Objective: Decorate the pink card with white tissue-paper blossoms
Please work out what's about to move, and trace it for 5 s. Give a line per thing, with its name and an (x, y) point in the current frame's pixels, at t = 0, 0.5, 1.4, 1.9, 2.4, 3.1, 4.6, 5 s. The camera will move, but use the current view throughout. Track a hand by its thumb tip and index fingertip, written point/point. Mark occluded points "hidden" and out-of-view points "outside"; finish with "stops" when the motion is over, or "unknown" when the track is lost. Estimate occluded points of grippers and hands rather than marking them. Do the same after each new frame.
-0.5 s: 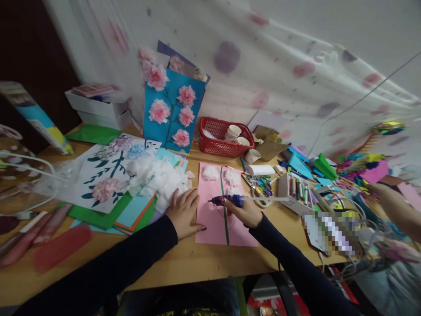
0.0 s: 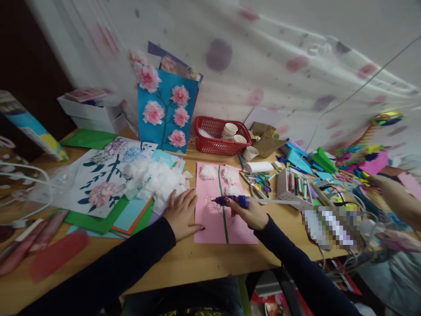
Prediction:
blue hot glue gun: (232, 201) (234, 200) (234, 198) (230, 194) (228, 191) (232, 193) (224, 193) (225, 193)
right hand: (226, 201)/(230, 214) (228, 199)/(233, 213) (227, 196)/(226, 204) (224, 194)/(224, 200) (222, 192)/(223, 200) (224, 192)/(229, 206) (218, 193)/(216, 199) (219, 193)/(217, 199)

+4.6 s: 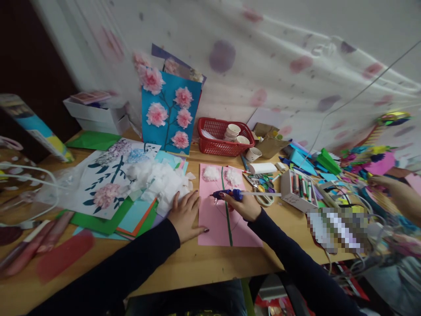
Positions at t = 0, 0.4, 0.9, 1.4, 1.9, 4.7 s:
blue hot glue gun: (228, 195) (229, 195) (229, 196) (229, 201) (230, 202) (237, 200)
right hand: (222, 195)/(220, 201) (223, 195)/(221, 201) (222, 197)/(221, 205) (223, 201)/(226, 211) (225, 203)/(231, 215) (233, 201)/(237, 211)

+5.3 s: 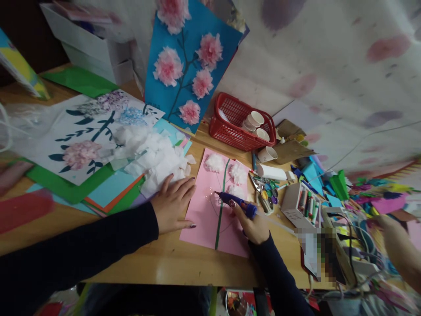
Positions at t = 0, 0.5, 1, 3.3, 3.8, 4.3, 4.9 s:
blue hot glue gun: (237, 204) (237, 201) (235, 200) (226, 201) (222, 206) (218, 211) (220, 222)
right hand: (232, 203)/(232, 214) (231, 201)/(232, 213) (229, 200)/(230, 214) (220, 201)/(226, 217) unknown

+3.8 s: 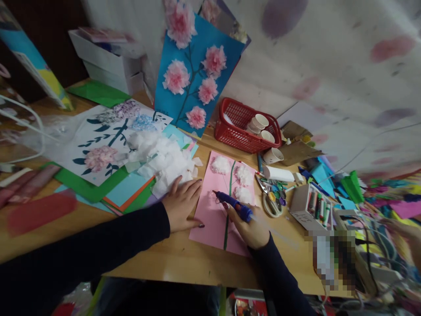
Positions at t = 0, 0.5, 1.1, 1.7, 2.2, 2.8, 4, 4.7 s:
blue hot glue gun: (230, 207) (226, 211) (228, 223) (228, 224) (237, 219) (233, 219) (244, 216) (240, 214)

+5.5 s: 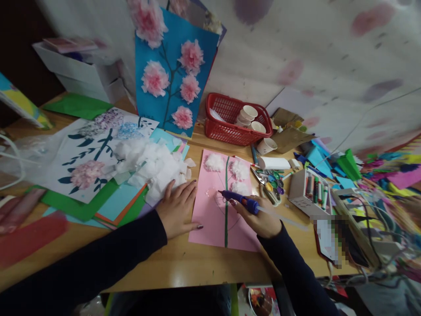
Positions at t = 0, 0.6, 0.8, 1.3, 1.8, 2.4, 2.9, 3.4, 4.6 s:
blue hot glue gun: (240, 200) (236, 195) (237, 191) (236, 191) (235, 191) (231, 191) (232, 190) (232, 191) (229, 193)
right hand: (232, 202)/(239, 211) (229, 195)/(234, 207) (229, 193)/(234, 204) (228, 191)/(236, 205) (227, 192)/(230, 202) (222, 192)/(234, 206) (224, 191)/(234, 206) (224, 193)/(232, 207) (221, 196)/(228, 209)

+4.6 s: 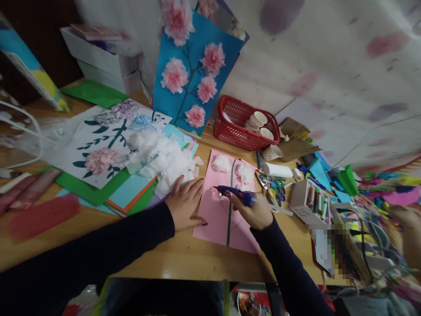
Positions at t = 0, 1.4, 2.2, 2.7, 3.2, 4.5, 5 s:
blue hot glue gun: (236, 194) (236, 207) (236, 207) (240, 209) (244, 209) stops
right hand: (229, 196)/(233, 210) (226, 207)/(236, 221) (229, 207)/(233, 219) (232, 209)/(234, 219) (234, 207)/(244, 226) (237, 210)/(235, 216) (239, 209)/(242, 224)

